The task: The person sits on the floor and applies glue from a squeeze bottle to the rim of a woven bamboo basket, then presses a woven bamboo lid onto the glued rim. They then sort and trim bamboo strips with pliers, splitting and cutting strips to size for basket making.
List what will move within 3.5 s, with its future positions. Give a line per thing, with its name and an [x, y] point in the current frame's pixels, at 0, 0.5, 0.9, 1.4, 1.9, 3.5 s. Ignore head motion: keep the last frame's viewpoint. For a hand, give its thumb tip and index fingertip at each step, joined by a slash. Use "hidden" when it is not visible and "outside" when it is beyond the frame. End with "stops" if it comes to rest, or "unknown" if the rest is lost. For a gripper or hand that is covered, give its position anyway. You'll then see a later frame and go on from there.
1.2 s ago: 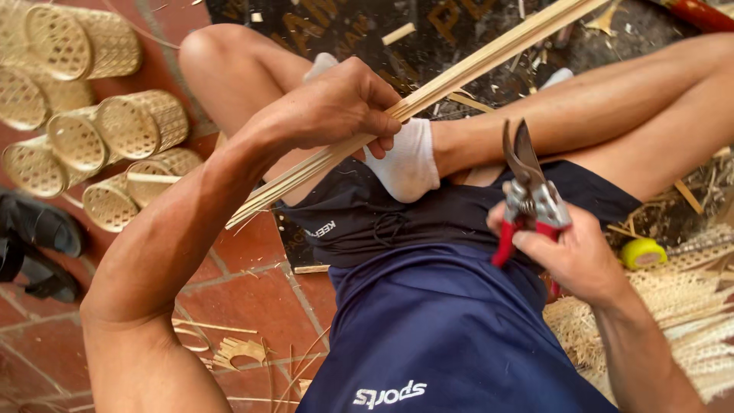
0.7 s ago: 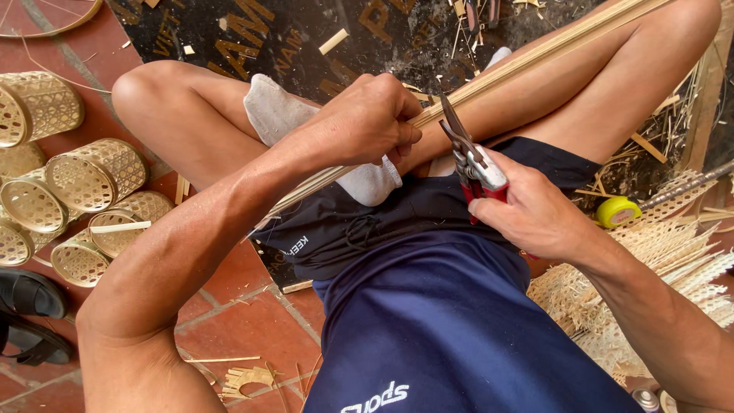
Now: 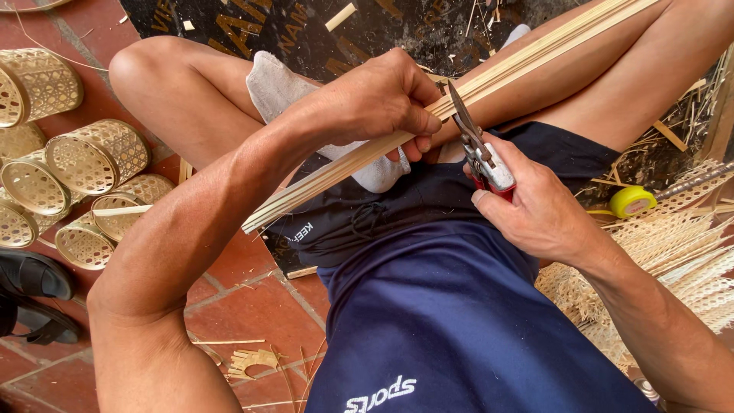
red-handled pruning shears: [483, 155] [489, 160] [489, 162] [492, 163] [483, 154] [540, 161]
bundle of long bamboo strips: [453, 103] [457, 113] [459, 119] [461, 122] [457, 117] outside
left hand: [437, 123]/[432, 138] [449, 131]/[451, 140] [448, 134]/[447, 145] [447, 137]/[446, 147] [444, 132]/[454, 137] outside
right hand: [477, 195]/[474, 139] [484, 201]/[477, 145] [482, 202]/[479, 143] [481, 199]/[480, 153] [468, 187]/[480, 175] outside

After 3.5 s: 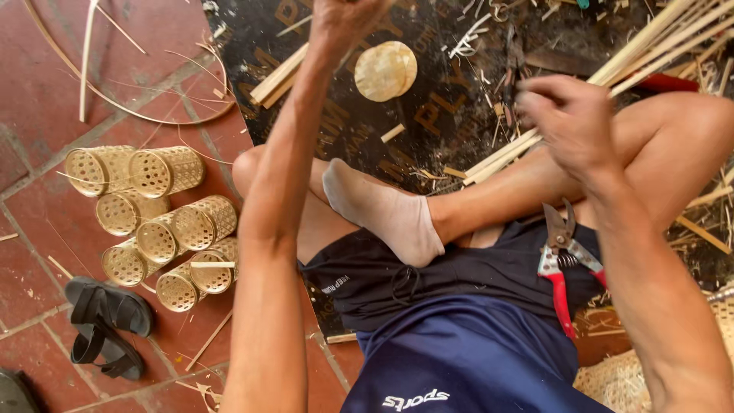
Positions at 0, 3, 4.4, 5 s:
bundle of long bamboo strips: [614, 75] [529, 31] outside [555, 20]
bunch of short bamboo strips: [287, 71] [318, 26] stops
left hand: outside outside [512, 48]/[499, 22] [535, 65]/[556, 33]
right hand: [533, 91]/[527, 86] outside [482, 46]/[458, 58] [456, 186]/[446, 194]

